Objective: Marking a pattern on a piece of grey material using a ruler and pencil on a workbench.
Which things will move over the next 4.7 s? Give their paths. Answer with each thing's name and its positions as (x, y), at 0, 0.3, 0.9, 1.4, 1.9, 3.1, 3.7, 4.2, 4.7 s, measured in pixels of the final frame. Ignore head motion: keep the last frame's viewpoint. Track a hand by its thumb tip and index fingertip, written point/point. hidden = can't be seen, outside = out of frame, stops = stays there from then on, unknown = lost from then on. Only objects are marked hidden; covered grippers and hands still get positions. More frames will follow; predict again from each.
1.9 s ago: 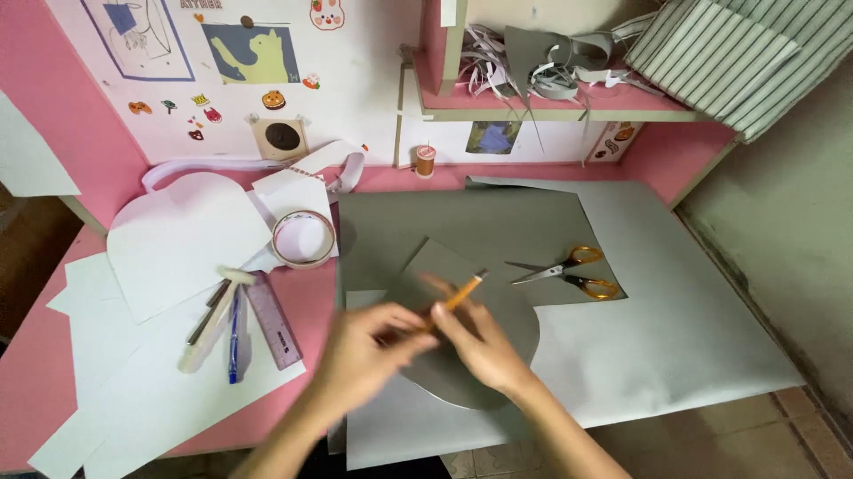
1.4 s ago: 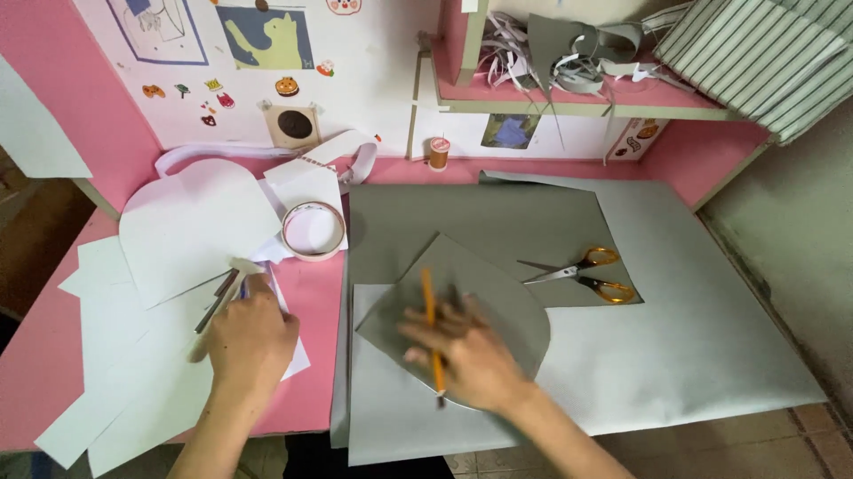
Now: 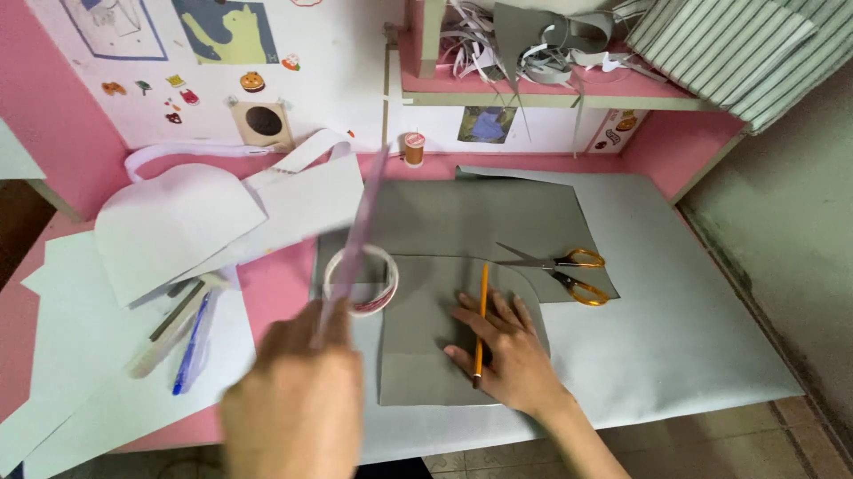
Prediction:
orange pencil: (481, 323) (482, 321) (484, 320) (483, 318) (483, 318) (483, 317) (489, 311) (538, 279) (441, 236)
translucent purple ruler: (349, 259) (420, 322) (414, 330) (410, 328) (377, 321) (373, 315) (376, 319) (375, 327) (374, 320)
roll of tape: (360, 279) (332, 353) (267, 325) (247, 290) stops
left hand: (324, 343)/(331, 301) (411, 394)/(420, 379) (334, 268)/(312, 278) (416, 380)/(438, 278) (380, 398)/(388, 270) (379, 403)/(380, 268) stops
right hand: (448, 353)/(452, 313) (448, 350)/(453, 307) (448, 347)/(454, 306) (447, 349)/(453, 304) (447, 348)/(454, 306) (447, 351)/(452, 305) (460, 336)/(459, 294) (526, 270)/(514, 260) (423, 236)/(415, 241)

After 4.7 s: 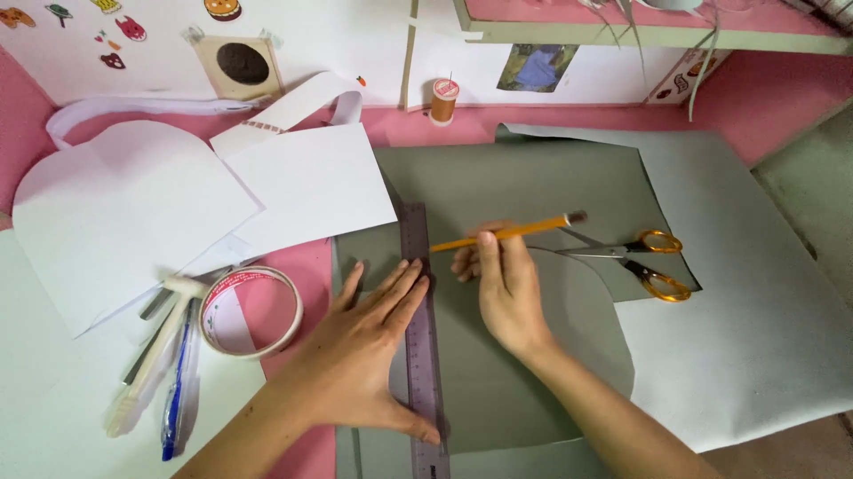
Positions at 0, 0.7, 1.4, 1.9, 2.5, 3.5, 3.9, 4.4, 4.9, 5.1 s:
orange pencil: (508, 233) (498, 248) (513, 435) (527, 422) (475, 287) (482, 355) (521, 440) (512, 396) (543, 284) (545, 289)
translucent purple ruler: (421, 341) (421, 341) (422, 355) (422, 359) (422, 359) (425, 360) (425, 358) (424, 359) (414, 366) (410, 365)
left hand: (436, 450)/(423, 277) (439, 447)/(424, 277) (437, 444)/(425, 279) (437, 443)/(425, 280) (437, 444)/(424, 282) (438, 445)/(424, 281) (440, 443)/(426, 280) (438, 440)/(426, 281) (422, 444)/(425, 279) (420, 430)/(422, 273)
right hand: (486, 234)/(469, 238) (476, 250)/(463, 251) (483, 426)/(478, 421) (504, 439)/(485, 438) (459, 307)/(457, 325) (463, 339)/(454, 356) (497, 456)/(486, 451) (497, 418)/(484, 429) (513, 318)/(513, 270) (513, 329)/(520, 274)

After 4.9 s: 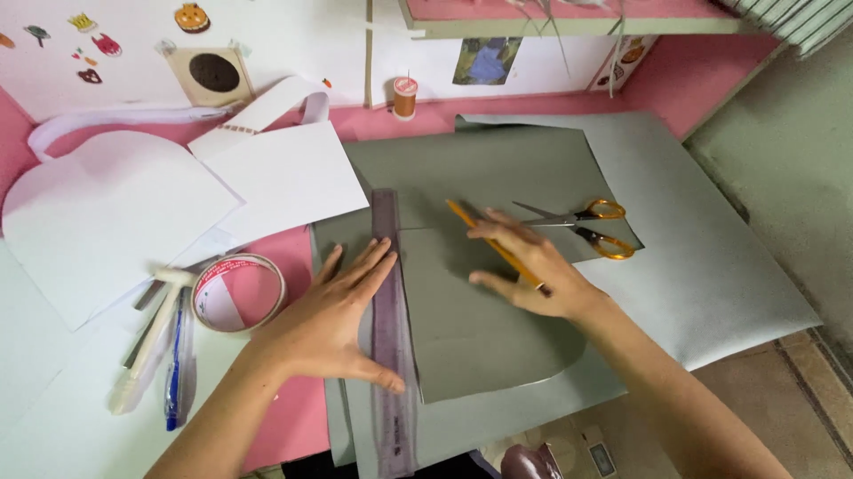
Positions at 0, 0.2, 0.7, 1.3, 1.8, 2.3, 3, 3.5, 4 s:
orange pencil: (497, 246) (500, 251) (545, 263) (582, 304) (592, 293) (497, 221) (483, 224) (475, 226) (474, 230)
translucent purple ruler: (391, 330) (386, 328) (354, 310) (345, 303) (349, 289) (361, 286) (394, 303) (384, 292) (384, 292)
grey piece with rounded corners: (490, 310) (492, 309) (489, 321) (475, 319) (466, 331) (479, 317) stops
left hand: (402, 396)/(394, 252) (399, 383)/(391, 246) (360, 326)/(397, 269) (370, 279)/(365, 242) (387, 272)/(382, 246) (381, 271)/(349, 210) (403, 344)/(387, 232) (397, 346)/(388, 237) (393, 361)/(388, 236)
right hand: (474, 279)/(470, 237) (475, 289)/(478, 241) (504, 288)/(535, 247) (554, 318)/(573, 285) (599, 257)/(543, 278) (506, 194)/(474, 199) (424, 208)/(448, 220) (418, 211)/(439, 236) (414, 215)/(434, 238)

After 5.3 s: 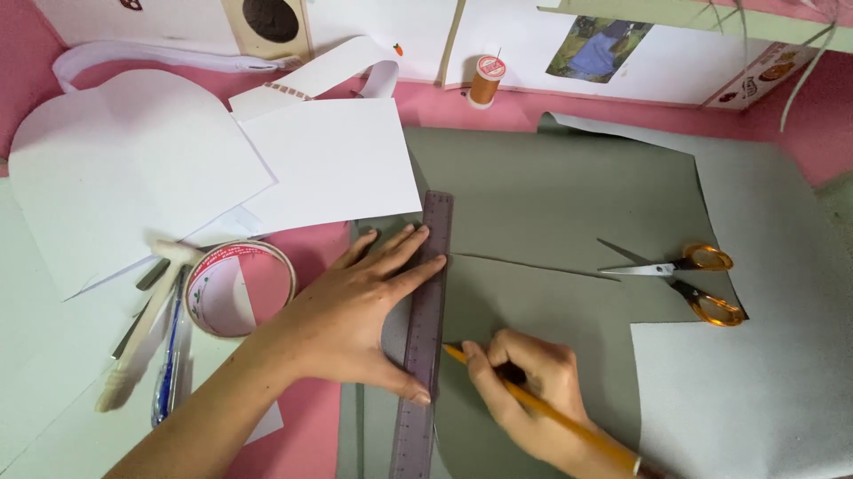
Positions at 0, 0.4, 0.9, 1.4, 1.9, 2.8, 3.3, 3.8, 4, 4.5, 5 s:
orange pencil: (544, 410) (568, 333) (573, 289) (560, 274) (558, 277) (563, 298) (567, 310) (565, 320) (562, 326) (584, 287) (566, 337)
translucent purple ruler: (422, 339) (404, 329) (403, 335) (404, 324) (405, 324) (406, 324) (407, 322) (406, 325) (406, 325) (402, 332) (400, 341)
left hand: (422, 410)/(443, 258) (407, 349)/(444, 273) (423, 299)/(444, 270) (438, 336)/(440, 258) (439, 338)/(442, 261) (437, 370)/(448, 272) (439, 370)/(447, 269) (435, 368)/(449, 269) (432, 358)/(449, 270) (439, 314)/(449, 272) (440, 313)/(449, 274)
right hand: (470, 346)/(505, 384) (490, 293)/(521, 329) (496, 259)/(523, 292) (486, 245)/(508, 273) (482, 252)/(506, 278) (480, 276)/(501, 307) (477, 293)/(507, 323) (474, 305)/(508, 332) (472, 313)/(514, 337) (508, 250)/(536, 285) (481, 315)/(502, 343)

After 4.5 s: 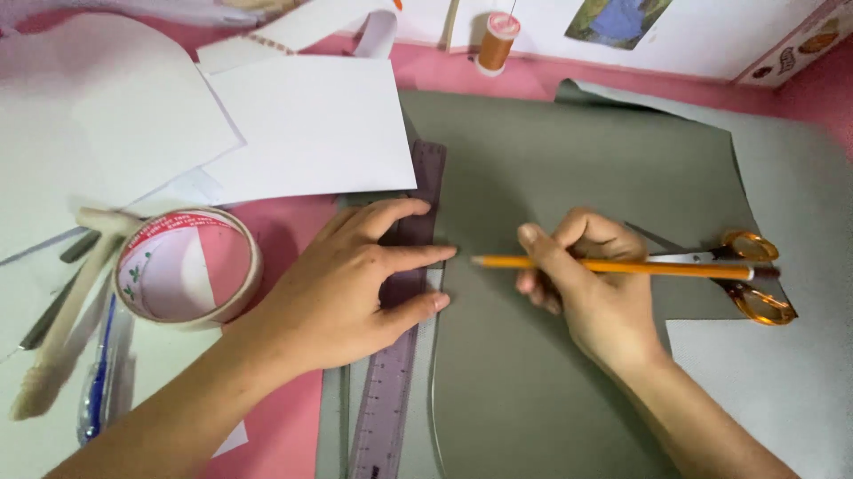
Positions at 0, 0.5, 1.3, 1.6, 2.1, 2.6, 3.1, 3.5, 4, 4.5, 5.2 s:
orange pencil: (624, 267) (602, 330) (604, 365) (606, 369) (606, 391) (610, 403) (609, 390) (609, 410) (610, 380) (608, 338) (590, 384)
grey piece with rounded corners: (550, 365) (550, 365) (550, 365) (550, 365) (550, 365) (550, 365) (550, 365) (550, 365) (550, 365) (549, 377) (548, 388)
left hand: (443, 302)/(455, 253) (443, 300)/(455, 254) (443, 300)/(458, 254) (445, 301)/(457, 255) (444, 301)/(456, 255) (443, 302)/(456, 255) (445, 302)/(457, 255) (445, 303)/(456, 255) (446, 302)/(458, 256) (438, 304)/(452, 278) (439, 329)/(451, 271)
right hand: (528, 225)/(561, 266) (493, 302)/(520, 337) (482, 345)/(517, 378) (484, 349)/(519, 378) (479, 378)/(540, 398) (473, 382)/(534, 403) (483, 365)/(538, 389) (472, 404)/(526, 414) (492, 378)/(515, 399) (490, 307)/(520, 315) (474, 353)/(502, 394)

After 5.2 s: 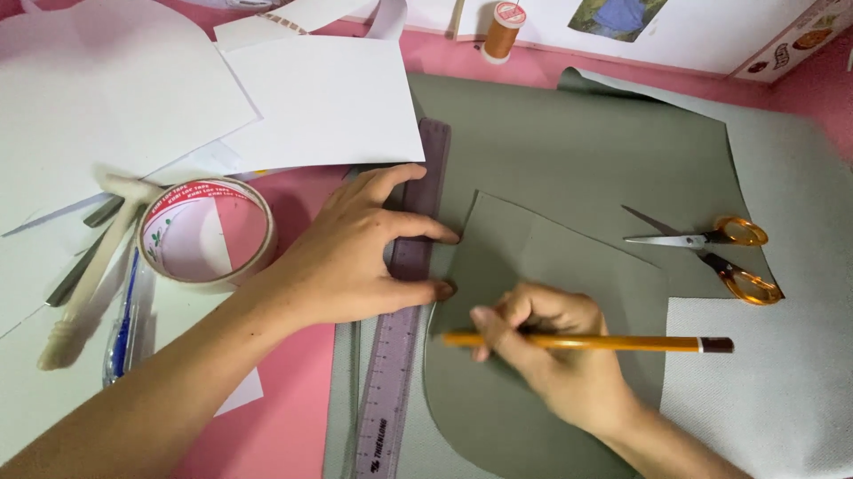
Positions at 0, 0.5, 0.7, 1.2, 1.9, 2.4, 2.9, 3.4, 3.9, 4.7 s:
orange pencil: (584, 342) (587, 369) (586, 357) (585, 361) (588, 374) (583, 364) (583, 369) (585, 371) (599, 333) (580, 347)
grey piece with rounded corners: (546, 346) (546, 346) (546, 346) (546, 346) (546, 346) (546, 346) (546, 346) (546, 346) (556, 359) (564, 375)
left hand: (444, 296)/(456, 245) (444, 298)/(456, 245) (446, 296)/(455, 244) (444, 297)/(457, 246) (444, 297)/(457, 246) (445, 298)/(458, 247) (445, 299)/(457, 245) (445, 300)/(458, 246) (450, 290)/(442, 264) (438, 323)/(457, 264)
right hand: (477, 316)/(502, 352) (477, 337)/(510, 378) (482, 321)/(514, 360) (475, 333)/(518, 367) (474, 343)/(517, 384) (474, 343)/(517, 379) (471, 362)/(536, 384) (474, 361)/(539, 384) (523, 272)/(530, 320) (479, 313)/(505, 354)

